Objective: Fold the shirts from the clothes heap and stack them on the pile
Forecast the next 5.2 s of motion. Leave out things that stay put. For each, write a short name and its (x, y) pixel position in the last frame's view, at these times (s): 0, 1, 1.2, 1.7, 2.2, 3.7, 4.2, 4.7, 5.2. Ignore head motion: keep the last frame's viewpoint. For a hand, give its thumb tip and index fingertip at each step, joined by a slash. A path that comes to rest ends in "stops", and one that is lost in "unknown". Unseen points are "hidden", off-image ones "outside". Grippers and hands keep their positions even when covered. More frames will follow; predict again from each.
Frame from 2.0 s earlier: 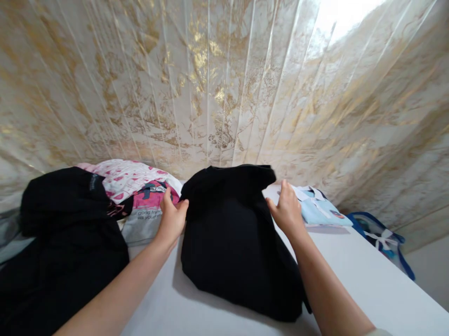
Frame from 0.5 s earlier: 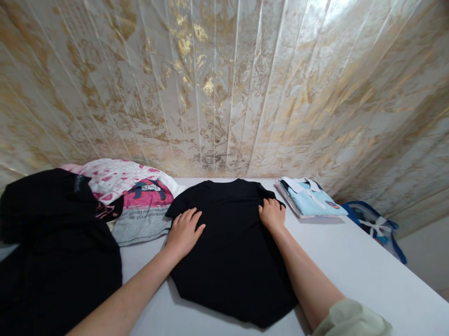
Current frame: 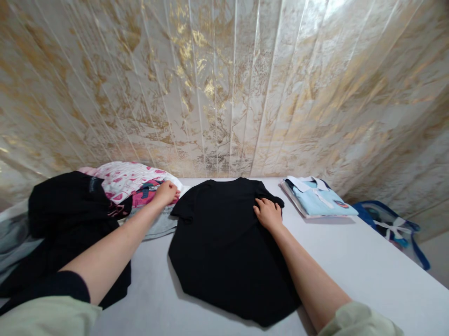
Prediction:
black short-sleeved T-shirt: (229, 249) (231, 250) (231, 250) (227, 248) (230, 242) (220, 251) (216, 239) (222, 239) (215, 237)
left hand: (176, 189)/(180, 194) (173, 185)/(173, 182) (185, 192)/(181, 195) (185, 184)/(187, 179) (216, 213)/(215, 203) (209, 234)/(215, 221) stops
right hand: (255, 206)/(255, 200) (260, 204)/(262, 196) (265, 203)/(271, 196) (259, 204)/(262, 197) (260, 204)/(264, 197) (205, 199)/(205, 192) (193, 190)/(194, 184) (206, 186)/(208, 180) (192, 190)/(193, 183)

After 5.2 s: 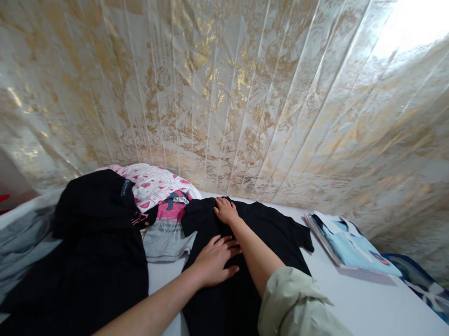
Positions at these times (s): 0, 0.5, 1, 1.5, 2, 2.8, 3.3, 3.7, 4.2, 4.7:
black short-sleeved T-shirt: (240, 271) (249, 275) (250, 278) (251, 280) (258, 292) (251, 285) (247, 270) stops
left hand: (237, 272)/(243, 254) (236, 263)/(239, 245) (230, 213)/(225, 205) (231, 215)/(232, 209) (193, 331)/(199, 319) (205, 309)/(205, 289) (199, 251)/(194, 250) (229, 229)/(225, 216) (254, 239)/(248, 224) (257, 250)/(254, 234)
right hand: (214, 207)/(215, 199) (278, 233)/(279, 223) (288, 236)/(289, 226) (284, 236)/(281, 225) (285, 238)/(282, 227) (272, 238)/(270, 227) (272, 238)/(269, 227) (268, 257)/(265, 238) (264, 237)/(261, 224) (247, 212)/(246, 204)

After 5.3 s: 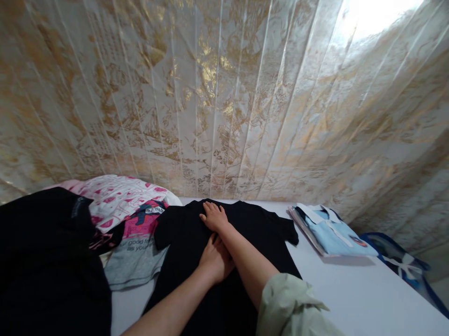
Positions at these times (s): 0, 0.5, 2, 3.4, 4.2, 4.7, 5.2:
right hand: (200, 215)/(203, 204) (250, 219)/(252, 210) (264, 267)/(264, 244) (236, 320)/(225, 283) (297, 242)/(297, 245) (303, 236)/(300, 227) (308, 294)/(299, 291)

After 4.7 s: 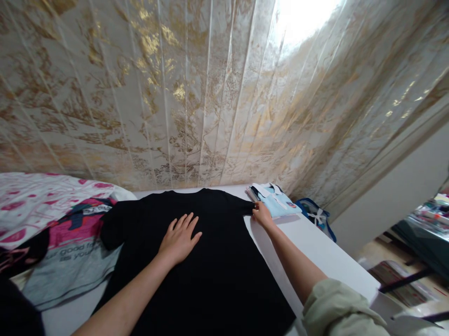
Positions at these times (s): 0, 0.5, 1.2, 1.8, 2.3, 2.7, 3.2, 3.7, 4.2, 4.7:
left hand: (200, 233)/(198, 218) (200, 233)/(198, 218) (243, 225)/(240, 214) (241, 223)/(241, 220) (240, 223)/(237, 214) (239, 223)/(238, 215) (241, 222)/(238, 216) (244, 225)/(238, 214) (243, 226)/(236, 219) unknown
right hand: (256, 209)/(254, 203) (256, 250)/(251, 250) (268, 275)/(259, 273) (250, 202)/(249, 204) (250, 208)/(250, 196) (252, 206)/(254, 201) (250, 205)/(249, 202) (244, 198)/(243, 193) (237, 206)/(236, 211) (239, 221)/(237, 223)

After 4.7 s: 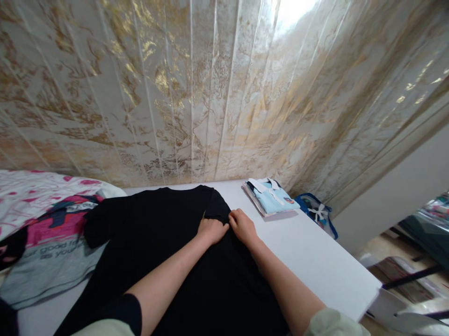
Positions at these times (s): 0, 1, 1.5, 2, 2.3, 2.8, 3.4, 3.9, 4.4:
right hand: (231, 218)/(229, 219) (223, 225)/(223, 211) (221, 225)/(226, 211) (222, 225)/(227, 212) (211, 206)/(216, 196) (207, 204)/(215, 195) (212, 203)/(218, 195) (163, 217)/(165, 206) (126, 233)/(128, 219)

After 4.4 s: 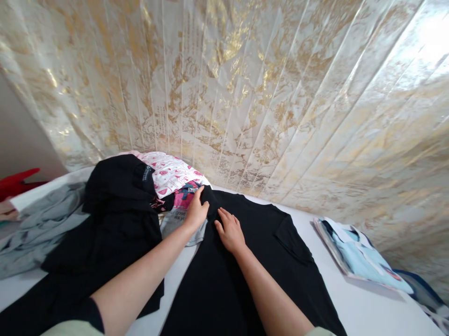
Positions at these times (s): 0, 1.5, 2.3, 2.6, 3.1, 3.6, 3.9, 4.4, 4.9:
left hand: (209, 203)/(208, 187) (210, 220)/(215, 217) (210, 217)/(213, 213) (223, 220)/(222, 220) (227, 221)/(226, 219) (226, 227)/(228, 218) stops
right hand: (218, 221)/(218, 209) (226, 194)/(225, 196) (230, 196)/(226, 194) (223, 221)/(223, 208) (288, 224)/(284, 220) (289, 217)/(288, 216) (294, 215)/(292, 216) (289, 219)/(289, 214) (284, 223)/(286, 218)

